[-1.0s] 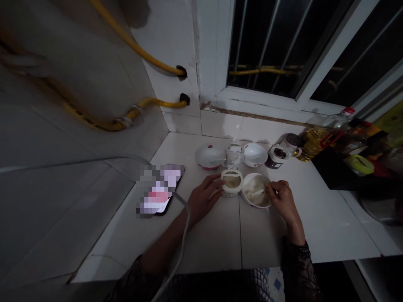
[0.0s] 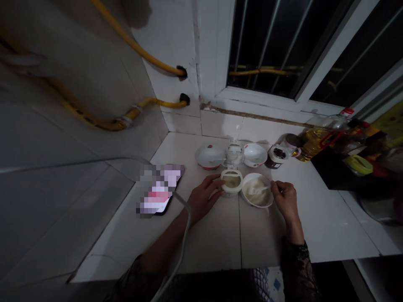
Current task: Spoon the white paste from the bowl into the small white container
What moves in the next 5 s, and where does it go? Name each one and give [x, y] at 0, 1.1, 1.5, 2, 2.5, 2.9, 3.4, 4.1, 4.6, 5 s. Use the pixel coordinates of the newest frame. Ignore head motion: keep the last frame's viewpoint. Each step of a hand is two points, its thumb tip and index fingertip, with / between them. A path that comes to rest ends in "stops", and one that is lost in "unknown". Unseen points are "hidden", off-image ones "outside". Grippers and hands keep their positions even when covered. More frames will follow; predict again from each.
small white plastic spoon: [263, 188] [262, 187] [264, 182] [253, 180] [260, 183] [259, 186] [260, 185] [262, 178] [245, 183] [263, 183]
right hand: [272, 182]/[274, 195] [272, 181]/[274, 194] [276, 177]/[275, 189] [266, 179]/[264, 189] [265, 180]/[266, 189] [267, 180]/[266, 191] [271, 180]/[270, 191] [274, 175]/[271, 187] [255, 185]/[251, 189] [274, 179]/[272, 186]

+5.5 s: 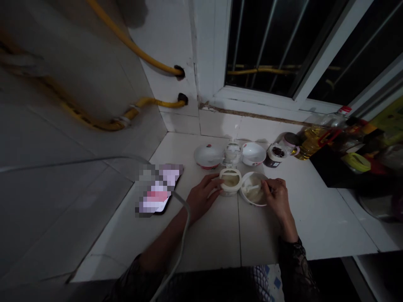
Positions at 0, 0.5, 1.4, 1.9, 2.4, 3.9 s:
small white plastic spoon: [256, 187] [261, 186] [254, 177] [255, 178] [254, 184] [263, 185]
right hand: [262, 181]/[262, 191] [272, 180]/[271, 191] [268, 174]/[264, 185] [270, 178]/[267, 186] [261, 180]/[260, 186] [273, 179]/[274, 190]

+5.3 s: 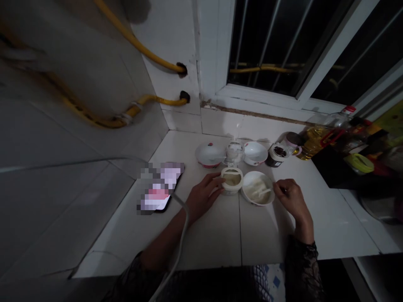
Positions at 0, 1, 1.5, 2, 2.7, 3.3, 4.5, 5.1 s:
small white plastic spoon: [265, 191] [265, 194] [266, 188] [267, 183] [249, 178] [268, 187] [262, 186] [266, 182]
right hand: [274, 184]/[280, 196] [273, 186]/[284, 197] [276, 183]/[282, 195] [279, 179]/[282, 191] [263, 178]/[261, 187] [277, 180]/[280, 190] [271, 178]/[274, 191] [275, 174]/[277, 187]

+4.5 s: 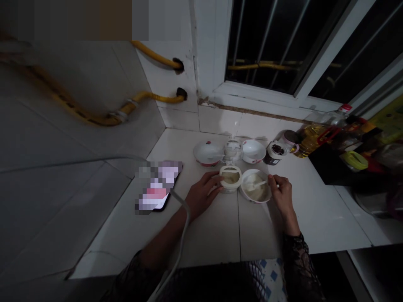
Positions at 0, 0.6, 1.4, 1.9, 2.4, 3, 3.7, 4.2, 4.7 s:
small white plastic spoon: [260, 184] [264, 180] [250, 176] [245, 180] [261, 183] [262, 185] [255, 185] [263, 182] [242, 177]
right hand: [269, 176]/[271, 189] [273, 171]/[274, 184] [264, 178]/[260, 183] [259, 184]/[256, 190] [267, 177]/[270, 186] [269, 177]/[273, 190] [262, 177]/[265, 189] [273, 175]/[276, 188] [254, 175]/[253, 183]

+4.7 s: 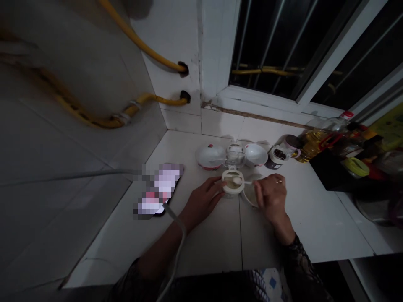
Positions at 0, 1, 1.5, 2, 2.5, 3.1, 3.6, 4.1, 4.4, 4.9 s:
small white plastic spoon: [245, 182] [258, 190] [265, 186] [251, 179] [261, 181] [260, 185] [256, 192] [263, 187] [265, 185] [258, 180]
right hand: [257, 181]/[256, 189] [265, 180]/[269, 193] [274, 178]/[277, 191] [263, 178]/[261, 187] [271, 177]/[271, 186] [265, 183]/[266, 190] [263, 185]/[268, 197] [273, 179]/[275, 193] [274, 179]/[278, 192] [270, 175]/[270, 190]

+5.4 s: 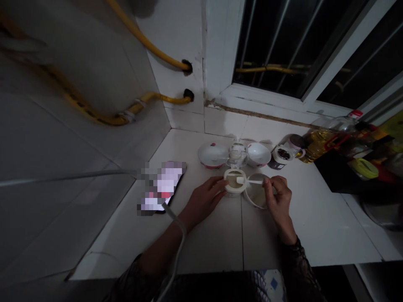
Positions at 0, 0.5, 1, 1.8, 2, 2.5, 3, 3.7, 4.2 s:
small white plastic spoon: [250, 181] [270, 185] [267, 196] [268, 194] [269, 191] [265, 179] [251, 181] [260, 194] [267, 187]
right hand: [266, 180]/[264, 190] [280, 181]/[281, 191] [276, 189]/[280, 198] [278, 185]/[283, 197] [280, 183]/[286, 195] [278, 174]/[280, 188] [265, 181]/[263, 190] [267, 186]/[272, 198] [276, 181]/[280, 193]

